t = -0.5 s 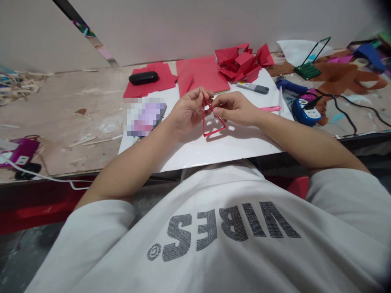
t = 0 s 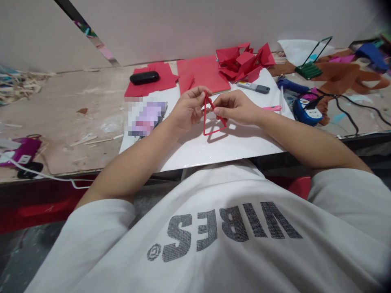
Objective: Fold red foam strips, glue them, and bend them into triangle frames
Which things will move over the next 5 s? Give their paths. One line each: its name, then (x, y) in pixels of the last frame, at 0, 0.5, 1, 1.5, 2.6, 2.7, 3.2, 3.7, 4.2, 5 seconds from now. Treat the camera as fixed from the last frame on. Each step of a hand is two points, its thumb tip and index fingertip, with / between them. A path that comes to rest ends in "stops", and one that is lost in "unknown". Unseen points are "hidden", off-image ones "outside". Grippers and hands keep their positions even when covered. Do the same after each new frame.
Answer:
red foam triangle frame: (212, 119) (213, 120) (214, 122) (213, 122) (211, 127) (212, 127) (213, 125) (214, 127) (218, 117) (215, 122)
left hand: (209, 87)/(206, 93) (212, 91)/(206, 99) (211, 88)/(206, 98) (213, 90)/(207, 99) (215, 103)/(209, 101) (216, 103)/(210, 103) (215, 94)/(210, 103) (219, 106)/(211, 108) (218, 100)/(210, 102) (222, 103)/(212, 103)
right hand: (209, 112)/(212, 114) (209, 116)/(214, 114) (209, 117)/(213, 114) (209, 116)/(214, 114) (211, 107)/(221, 98) (210, 105)/(222, 97) (219, 92)/(220, 92) (212, 108)/(222, 105) (216, 97)/(227, 105) (213, 104)/(220, 102)

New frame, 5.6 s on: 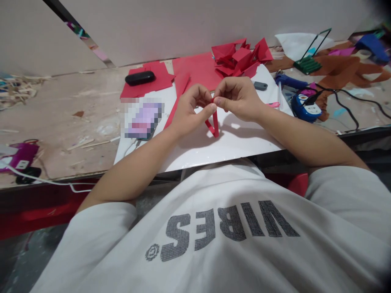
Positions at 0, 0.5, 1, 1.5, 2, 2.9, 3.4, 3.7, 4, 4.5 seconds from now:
red foam triangle frame: (214, 122) (216, 120) (213, 125) (208, 126) (209, 128) (219, 113) (215, 114) (212, 113) (211, 106) (215, 106)
left hand: (219, 103)/(208, 104) (218, 100)/(208, 102) (218, 96)/(209, 105) (216, 98)/(208, 105) (215, 93)/(209, 104) (211, 115)/(211, 112) unknown
right hand: (208, 104)/(217, 99) (210, 101)/(218, 100) (213, 95)/(219, 100) (209, 108)/(216, 101) (207, 89)/(219, 95) (222, 116)/(222, 117) (224, 119)/(226, 118) (223, 114)/(224, 116) (220, 110)/(221, 111) (204, 108)/(217, 112)

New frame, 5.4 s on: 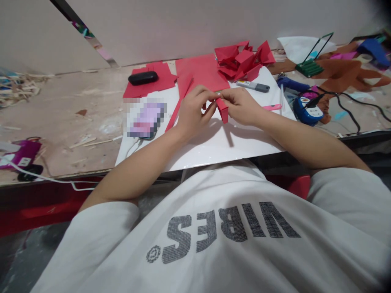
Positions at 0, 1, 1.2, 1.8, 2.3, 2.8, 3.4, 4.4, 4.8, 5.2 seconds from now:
red foam triangle frame: (222, 109) (222, 112) (222, 112) (230, 114) (235, 102) (209, 62) (210, 66) (219, 95) (219, 95) (217, 91)
long red foam strip: (178, 104) (178, 104) (178, 104) (178, 104) (178, 104) hidden hidden (181, 100) (180, 96) (224, 87)
left hand: (218, 106)/(219, 98) (215, 104)/(214, 98) (215, 105)/(217, 101) (221, 110)/(213, 108) (221, 110)/(213, 103) (202, 84)/(194, 85) (204, 84)/(195, 86) (189, 99)/(185, 91) (181, 102)/(182, 98) (201, 99)/(202, 98)
right hand: (215, 104)/(225, 110) (212, 102)/(225, 108) (214, 102)/(224, 108) (213, 106)/(226, 110) (215, 103)/(219, 116) (221, 92)/(221, 89) (213, 93)/(222, 88) (226, 103)/(226, 92) (224, 98)/(228, 98) (213, 98)/(215, 86)

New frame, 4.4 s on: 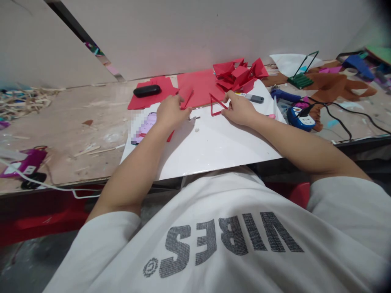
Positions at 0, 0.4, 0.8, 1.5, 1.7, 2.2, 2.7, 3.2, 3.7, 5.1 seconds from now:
long red foam strip: (181, 111) (180, 107) (220, 100) (229, 113) (229, 115) (229, 114) (223, 126) (222, 131) (221, 121) (222, 130)
left hand: (189, 109)/(185, 102) (182, 112)/(182, 109) (200, 109)/(201, 109) (208, 111)/(210, 113) (208, 113)/(211, 115) (206, 118)/(209, 117) (206, 119)/(206, 117) (209, 117)/(204, 121) (203, 114)/(199, 112) (208, 118)/(206, 118)
right hand: (224, 112)/(224, 102) (221, 108)/(225, 108) (211, 109)/(213, 98) (212, 113)/(214, 116) (212, 116)/(215, 117) (211, 117)/(216, 120) (213, 118)/(213, 121) (210, 121)/(210, 124) (214, 117)/(214, 117) (214, 119)/(213, 121)

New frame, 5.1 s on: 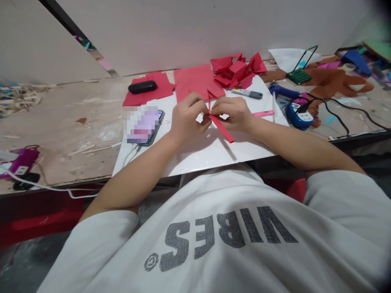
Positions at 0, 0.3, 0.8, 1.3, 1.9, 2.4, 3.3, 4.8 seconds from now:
long red foam strip: (221, 127) (221, 124) (221, 124) (222, 122) (224, 114) (221, 103) (208, 101) (209, 104)
left hand: (206, 115)/(204, 115) (208, 114)/(204, 114) (206, 118)/(204, 116) (203, 118)/(206, 116) (200, 116)/(201, 115) (207, 104)/(199, 109) (190, 78)/(194, 93) (189, 76)/(192, 100)
right hand: (212, 116)/(211, 118) (212, 115)/(212, 117) (212, 117)/(212, 118) (212, 115)/(211, 116) (214, 111)/(214, 111) (218, 102)/(217, 105) (213, 111)/(220, 104) (217, 107)/(218, 100)

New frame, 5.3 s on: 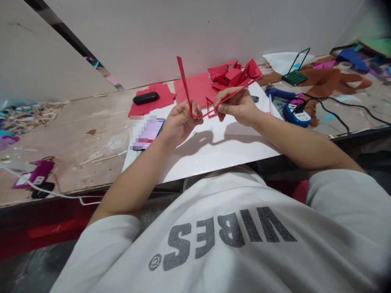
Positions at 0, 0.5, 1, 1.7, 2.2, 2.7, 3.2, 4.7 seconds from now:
long red foam strip: (206, 115) (209, 128) (212, 143) (211, 143) (212, 143) stops
left hand: (193, 98)/(191, 115) (206, 119)/(200, 125) (206, 144)/(203, 142) (202, 141)/(204, 140) (202, 144)/(204, 139) (203, 139)/(203, 138) unknown
right hand: (211, 110)/(217, 103) (220, 128)/(220, 121) (224, 143)/(222, 142) (221, 146)/(221, 143) (221, 143)/(220, 143) (221, 148)/(221, 147) (222, 147)/(221, 147) (220, 148)/(218, 148)

